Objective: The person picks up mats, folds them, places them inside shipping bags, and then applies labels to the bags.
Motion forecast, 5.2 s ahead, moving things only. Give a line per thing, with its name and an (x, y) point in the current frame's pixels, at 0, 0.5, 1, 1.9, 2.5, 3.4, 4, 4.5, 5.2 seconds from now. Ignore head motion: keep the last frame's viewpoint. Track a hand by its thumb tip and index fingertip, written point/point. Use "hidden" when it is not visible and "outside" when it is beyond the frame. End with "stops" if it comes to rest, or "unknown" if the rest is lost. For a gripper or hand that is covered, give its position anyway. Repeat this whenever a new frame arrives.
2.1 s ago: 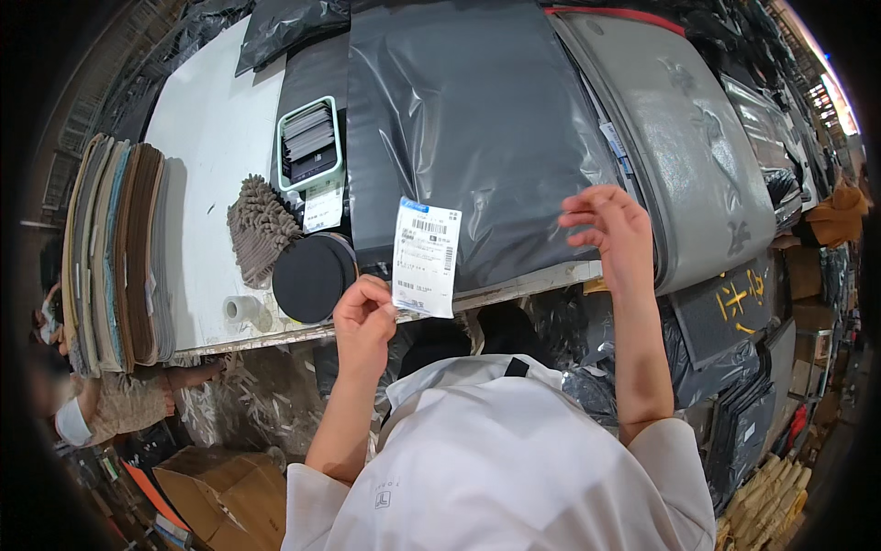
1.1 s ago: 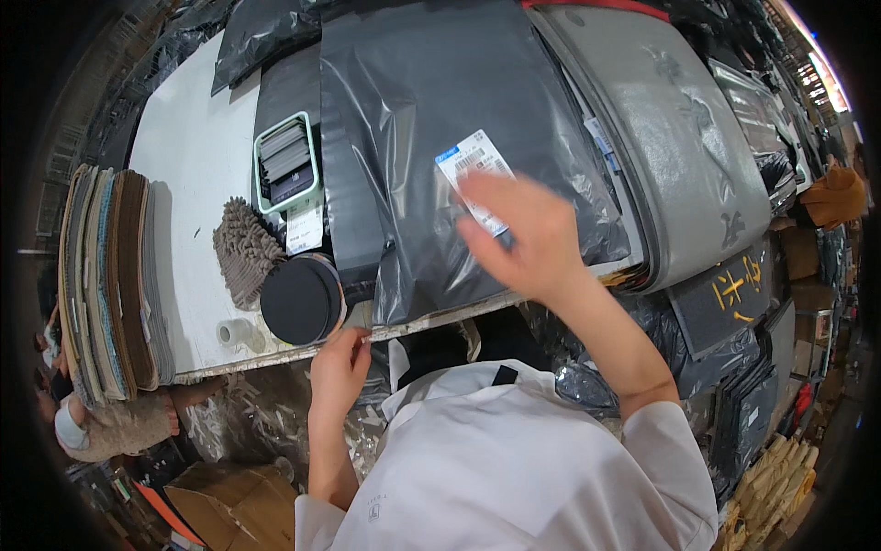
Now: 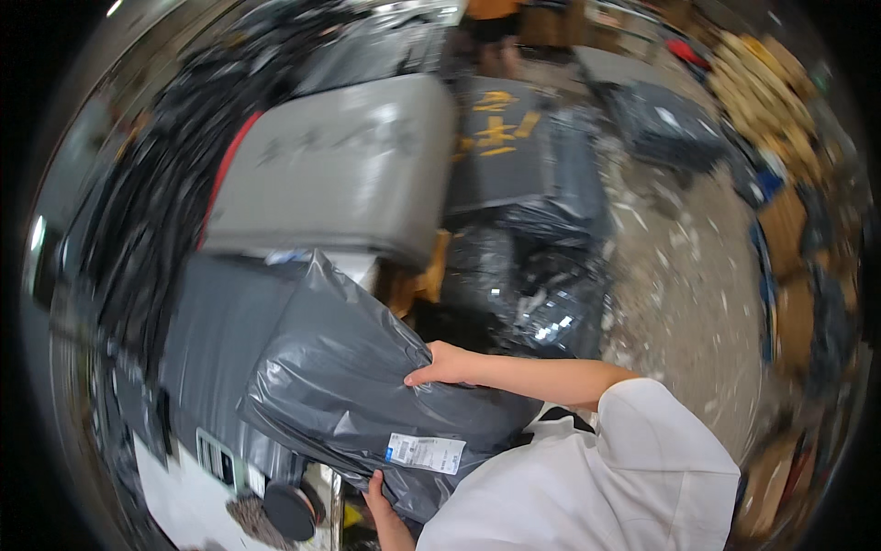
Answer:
gray plastic shipping bag: (372, 386) (694, 323) (773, 276) (701, 89) (659, 118) (649, 106) stops
white shipping label: (424, 453) (700, 403) (779, 310) (685, 56) (661, 92) stops
left hand: (377, 473)/(368, 461) (611, 365)/(603, 353) (723, 291)/(721, 286) (681, 60)/(685, 47) (649, 216)/(639, 226) (710, 268)/(704, 267) unknown
right hand: (408, 385)/(404, 369) (712, 371)/(701, 362) (760, 341)/(756, 339) (715, 122)/(710, 126) (662, 150)/(655, 154) (659, 246)/(664, 247) (628, 314)/(628, 310) (546, 346)/(545, 345) (496, 289)/(494, 290)

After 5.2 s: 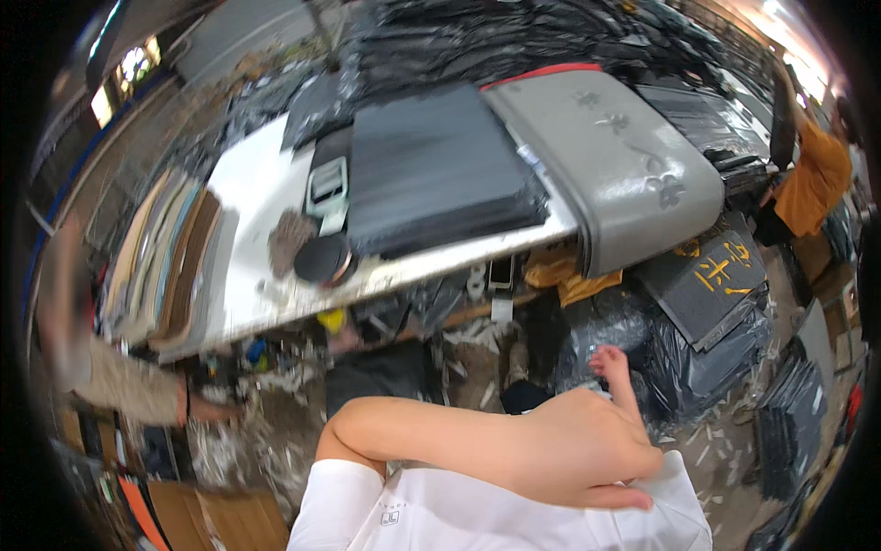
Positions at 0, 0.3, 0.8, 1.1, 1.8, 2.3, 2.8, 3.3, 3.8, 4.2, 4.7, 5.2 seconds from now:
gray mat with yellow characters: (613, 158) (613, 158) (606, 168) (632, 188) (592, 160) (590, 162) (581, 172) (611, 195) (597, 187) (501, 242) (586, 154) (498, 264)
gray plastic shipping bag: (434, 163) (434, 163) (434, 163) (434, 163) (434, 163) (434, 163) (434, 163) (434, 163) (426, 162) (415, 121) (416, 144) (413, 134)
left hand: (632, 485)/(616, 465) (744, 305)/(706, 287) (573, 236)/(592, 196) (581, 216)/(610, 202) (533, 201)/(530, 207) (603, 109)/(599, 95) (610, 213)/(631, 198) (467, 179)/(453, 152) (416, 229)/(413, 223) (395, 178)/(401, 168) (402, 206)/(404, 205) (390, 211)/(391, 210)
right hand: (600, 351)/(597, 349) (628, 271)/(623, 274) (670, 270)/(662, 265) (742, 285)/(739, 283) (600, 173)/(609, 154) (526, 204)/(553, 178) (630, 244)/(658, 219) (580, 192)/(585, 158) (565, 191)/(567, 152) (468, 280)/(442, 236) (564, 179)/(571, 141) (465, 306)/(431, 275)

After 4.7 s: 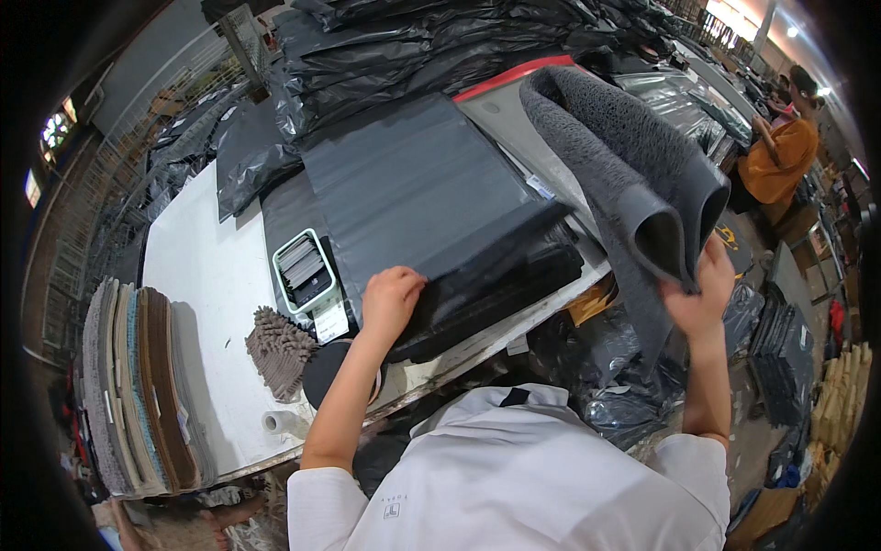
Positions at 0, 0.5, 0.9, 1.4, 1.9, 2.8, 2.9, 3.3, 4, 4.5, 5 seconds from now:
gray mat with yellow characters: (626, 193) (538, 320) (521, 318) (483, 329) hidden hidden hidden hidden hidden hidden hidden
gray plastic shipping bag: (420, 200) (423, 193) (433, 188) (424, 203) (386, 115) (433, 216) (424, 221) (420, 227) (420, 227) (421, 219) (429, 233)
small black card: hidden hidden hidden hidden hidden (309, 288) (309, 288) (309, 288) (319, 255) (503, 382) hidden
left hand: (420, 286)/(422, 283) (416, 304)/(417, 302) (432, 312)/(438, 272) (382, 327)/(371, 308) (137, 198)/(164, 175) (397, 375)/(399, 375) (405, 380)/(406, 387) (331, 324)/(337, 324) (320, 264)/(320, 269) (451, 324)/(454, 313) (400, 391)/(401, 380)
right hand: (665, 273)/(682, 236) (527, 386)/(490, 371) (420, 251)/(426, 245) (546, 237)/(541, 222) (608, 25)/(590, 26) (589, 260)/(594, 256) (518, 233)/(516, 219) (460, 244)/(464, 210) (460, 238)/(464, 208) (474, 353)/(461, 349) (432, 371)/(426, 366)

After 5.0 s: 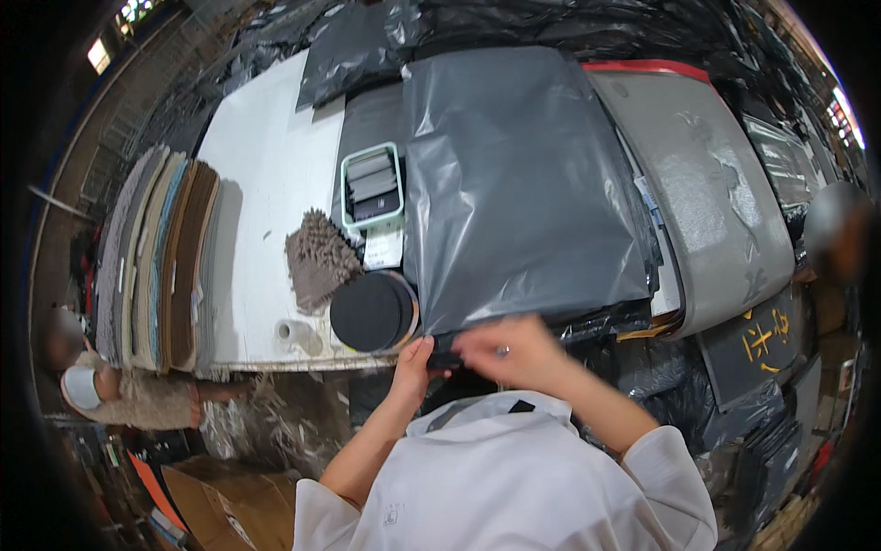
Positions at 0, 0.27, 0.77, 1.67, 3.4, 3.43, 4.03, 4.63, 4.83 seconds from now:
gray plastic shipping bag: (523, 193) (515, 206) (526, 207) (518, 186) (521, 172) (522, 169) (527, 159) stops
thin clear plastic strip: hidden hidden hidden hidden hidden hidden (629, 192) (706, 187) (714, 208)
left hand: (432, 342)/(436, 331) (439, 364)/(446, 365) (431, 371)/(435, 361) (495, 296)/(490, 243) (640, 202)/(650, 192) (640, 198)/(648, 189) (615, 217)/(622, 212) (604, 228)/(611, 183) (605, 225)/(608, 177)
right hand: (476, 341)/(473, 333) (529, 243)/(536, 204) (607, 423)/(603, 414) (585, 240)/(591, 206) (677, 192)/(680, 192) (678, 192)/(681, 192) (632, 175)/(633, 176) (744, 186)/(745, 200) (758, 243)/(757, 261)

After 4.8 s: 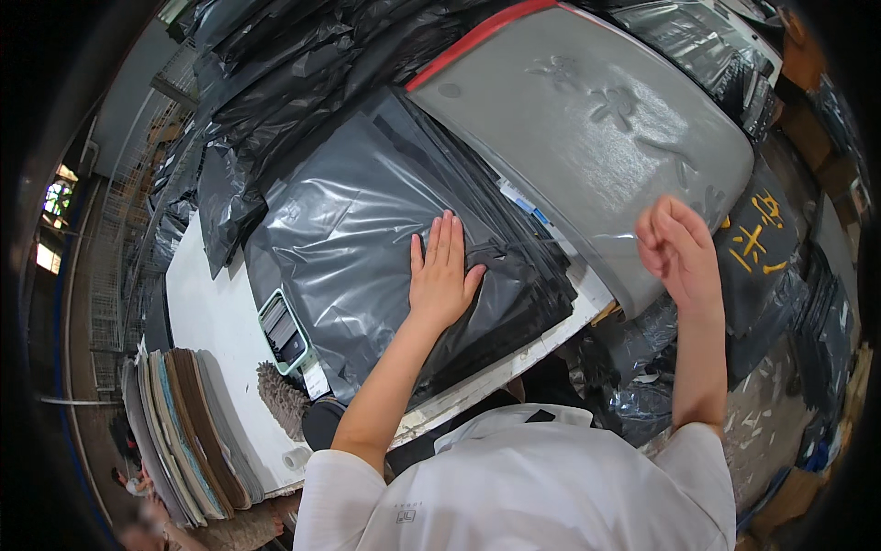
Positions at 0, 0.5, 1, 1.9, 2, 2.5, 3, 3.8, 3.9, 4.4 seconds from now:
gray plastic shipping bag: (374, 248) (367, 260) (358, 263) (366, 239) (370, 232) (371, 251) (387, 240) (369, 291) (390, 290) (340, 336)
thin clear plastic strip: (548, 229) (595, 310) (543, 261) (492, 217) (486, 202) (498, 178) hidden hidden hidden hidden
left hand: (480, 267)/(455, 220) (484, 263)/(459, 216) (474, 263)/(456, 227) (477, 270)/(483, 293) (469, 273)/(477, 293) (458, 249)/(457, 257) (499, 288)/(505, 272) (388, 396)/(391, 387) (376, 403)/(375, 395) (317, 372)/(313, 380)
right hand: (653, 221)/(661, 245) (711, 311)/(701, 344) (690, 140)/(650, 143) (511, 121)/(512, 124) (496, 111)/(495, 116) (550, 52)/(548, 59) (698, 374)/(703, 362) (473, 265)/(505, 240) (523, 285)/(550, 261) (422, 402)/(407, 387)

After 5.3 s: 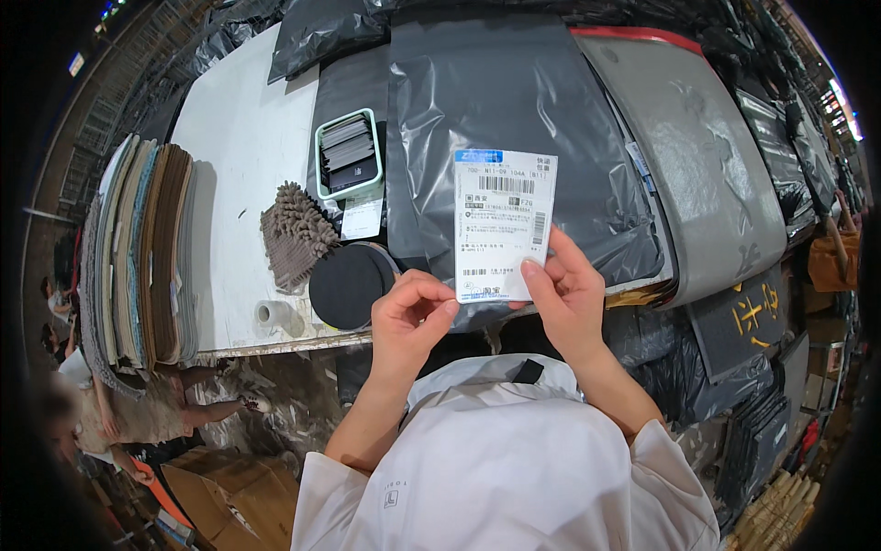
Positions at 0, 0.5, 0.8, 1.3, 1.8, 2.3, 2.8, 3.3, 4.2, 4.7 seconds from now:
gray plastic shipping bag: (509, 138) (509, 138) (509, 138) (509, 138) (509, 138) (547, 260) (679, 419) (693, 530) outside outside
white shipping label: (502, 226) (480, 301) (564, 270) (547, 239) (532, 215) (475, 325) (568, 416) (642, 476) (671, 547) hidden
left hand: (454, 304)/(452, 299) (478, 307)/(471, 306) (432, 331)/(425, 328) (418, 357)/(415, 344) (429, 315)/(415, 285) (419, 301)/(419, 292) (551, 369)/(546, 348) (657, 436)/(658, 418) (680, 532)/(689, 519) (739, 537)/(737, 543)
right hand: (528, 266)/(535, 218) (494, 316)/(490, 294) (621, 227)/(612, 235) (488, 214)/(490, 156) (620, 278)/(635, 253) (581, 273)/(587, 276) (651, 433)/(659, 418) (653, 522)/(652, 519) outside outside

